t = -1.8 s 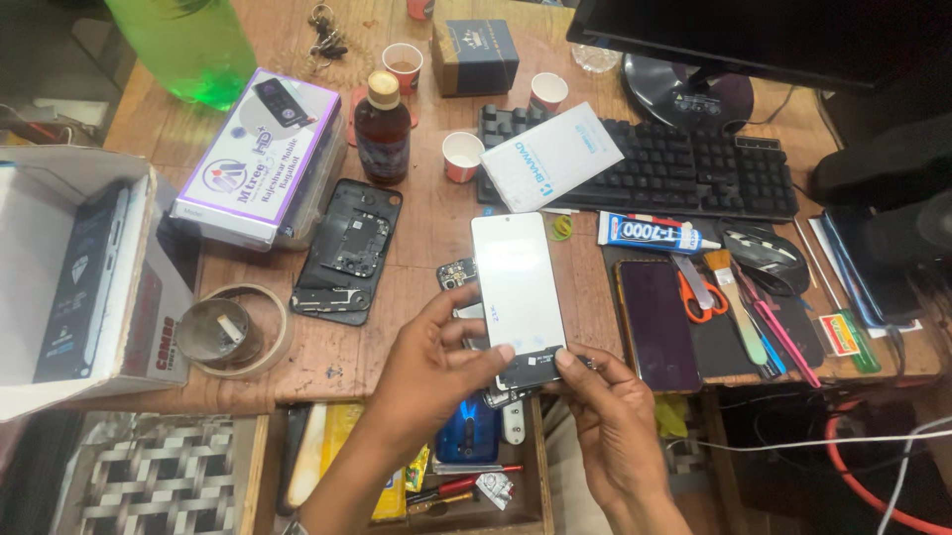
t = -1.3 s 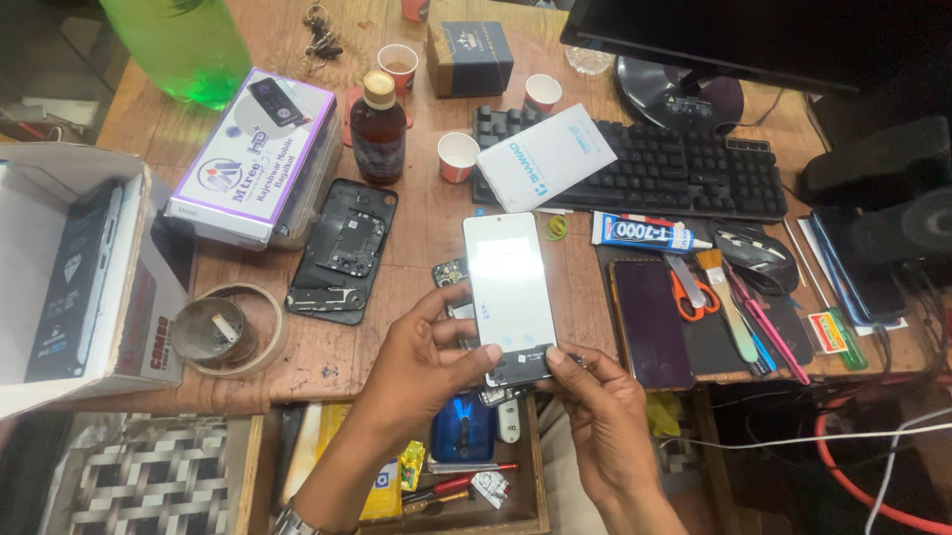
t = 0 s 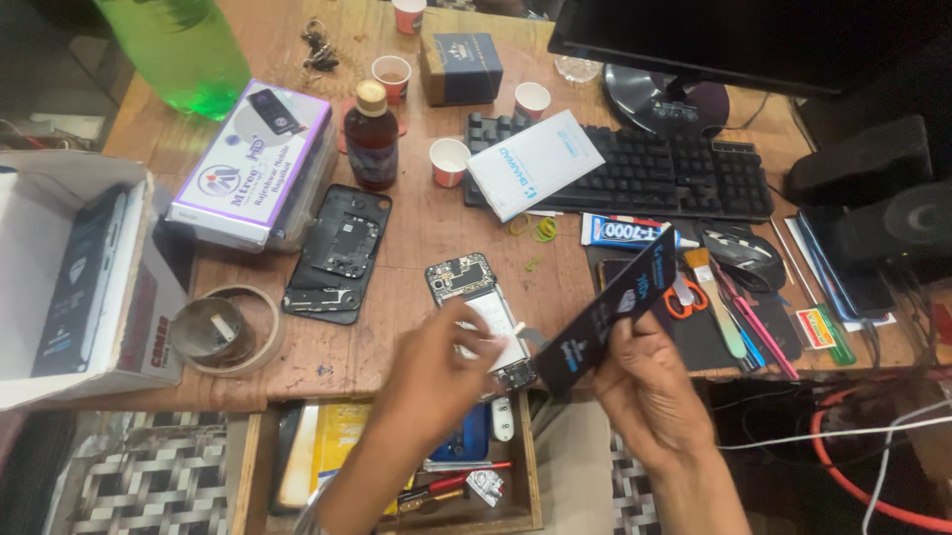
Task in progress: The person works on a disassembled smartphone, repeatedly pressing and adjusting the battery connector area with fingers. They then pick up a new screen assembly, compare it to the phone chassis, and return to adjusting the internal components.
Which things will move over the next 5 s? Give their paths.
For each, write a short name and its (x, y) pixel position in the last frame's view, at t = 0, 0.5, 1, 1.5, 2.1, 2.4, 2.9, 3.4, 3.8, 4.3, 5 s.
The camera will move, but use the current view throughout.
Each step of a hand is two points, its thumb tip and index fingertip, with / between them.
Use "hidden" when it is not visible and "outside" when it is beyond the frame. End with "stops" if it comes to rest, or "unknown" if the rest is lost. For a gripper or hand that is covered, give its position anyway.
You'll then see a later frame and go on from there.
replacement phone screen assembly: (607, 312) (635, 334) (625, 328) (619, 327) (613, 329) (595, 330) (564, 344) (567, 323) (557, 318) (535, 312) (535, 313)
open phone chassis with battery: (480, 322) (488, 312) (481, 309) (486, 290) (471, 271) (488, 277) (506, 293) (475, 291) (470, 295) (459, 297) (455, 299)
left hand: (498, 347)/(479, 325) (487, 375)/(439, 354) (462, 366)/(447, 336) (460, 370)/(464, 307) (459, 372)/(480, 286) (455, 360)/(465, 283) (460, 344)/(507, 315) (428, 309)/(498, 320) (446, 308)/(505, 305) stops
right hand: (622, 341)/(611, 303) (653, 343)/(650, 316) (643, 337)/(642, 315) (637, 333)/(634, 312) (633, 334)/(630, 316) (620, 336)/(616, 319) (583, 342)/(572, 316) (589, 329)/(580, 312) (574, 324)/(575, 313) (550, 315)/(546, 305) (552, 313)/(547, 303)

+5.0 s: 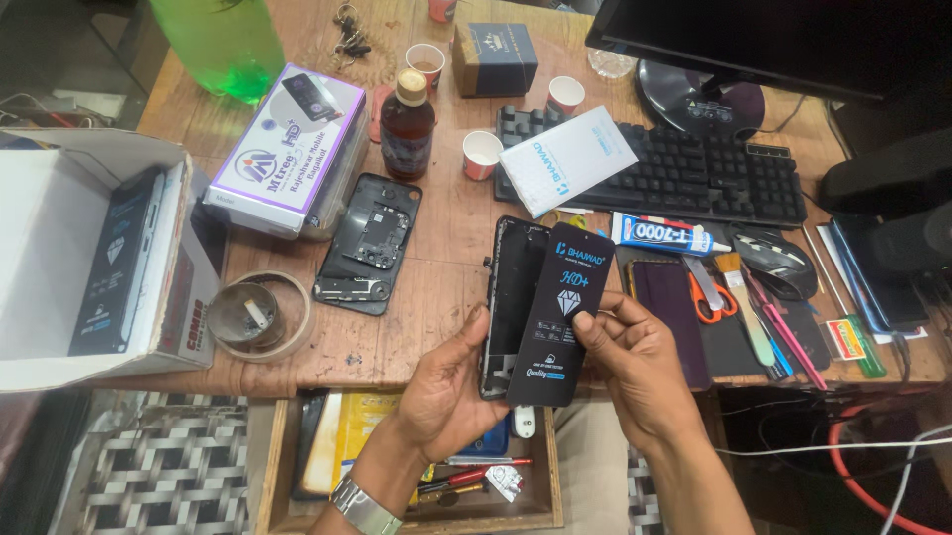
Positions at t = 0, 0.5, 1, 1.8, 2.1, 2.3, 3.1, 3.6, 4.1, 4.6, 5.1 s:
replacement phone screen assembly: (561, 315) (562, 314) (551, 319) (541, 324) (535, 327) (531, 329) hidden hidden hidden hidden hidden
open phone chassis with battery: (510, 305) (516, 310) (518, 313) (527, 324) (525, 326) (523, 329) (545, 314) (507, 310) (473, 290) stops
left hand: (479, 311)/(530, 306) (492, 320)/(529, 298) (496, 328)/(519, 299) (501, 335)/(525, 309) (499, 336)/(527, 302) (496, 339)/(526, 306) (559, 363)/(521, 315) (497, 333)/(496, 308) (472, 313)/(458, 290) stops
right hand: (579, 316)/(573, 305) (581, 314)/(575, 300) (571, 317)/(567, 306) (558, 325)/(565, 303) (549, 328)/(570, 300) (544, 330)/(567, 310) (566, 316)/(555, 321) (543, 292)/(531, 284) (535, 368)/(541, 336) (526, 363)/(520, 337) (528, 369)/(514, 340)

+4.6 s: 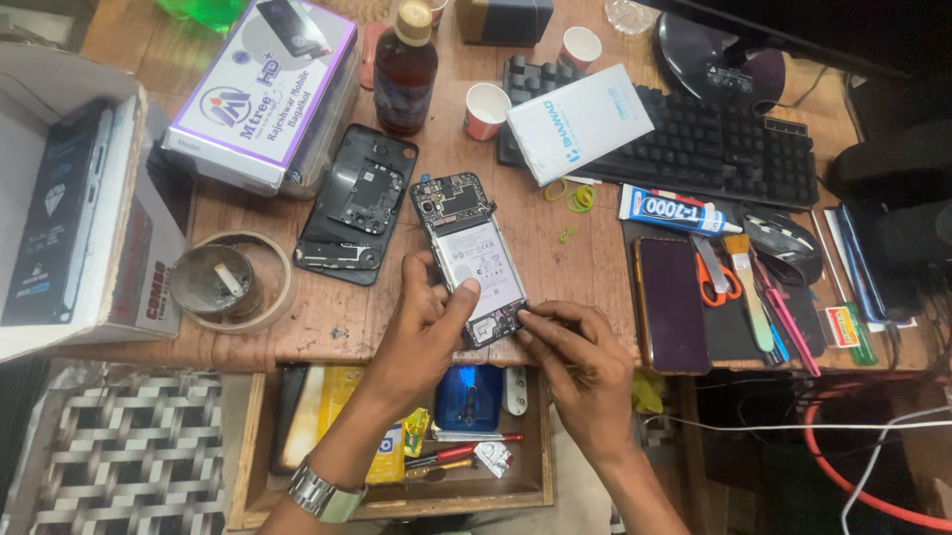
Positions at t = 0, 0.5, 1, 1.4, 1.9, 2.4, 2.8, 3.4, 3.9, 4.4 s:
right hand: (527, 339)/(522, 312) (528, 346)/(517, 315) (531, 353)/(521, 317) (526, 342)/(524, 313) (533, 340)/(530, 318) (529, 354)/(525, 322) (527, 362)/(521, 326) (528, 356)/(527, 324) (528, 348)/(527, 323) (531, 342)/(531, 311)

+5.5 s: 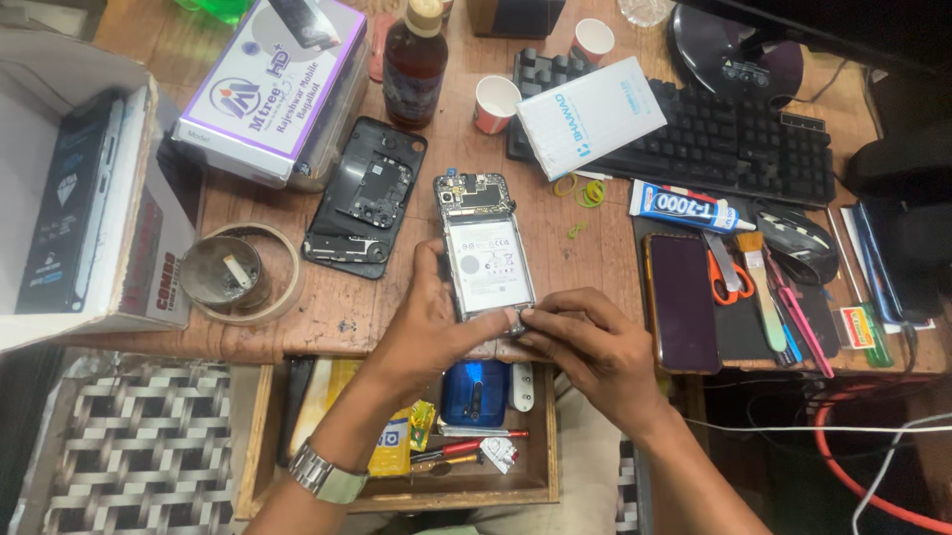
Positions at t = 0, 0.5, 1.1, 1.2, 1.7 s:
right hand: (533, 340)/(528, 313) (531, 344)/(529, 316) (536, 352)/(523, 321) (536, 356)/(520, 324) (535, 362)/(517, 323)

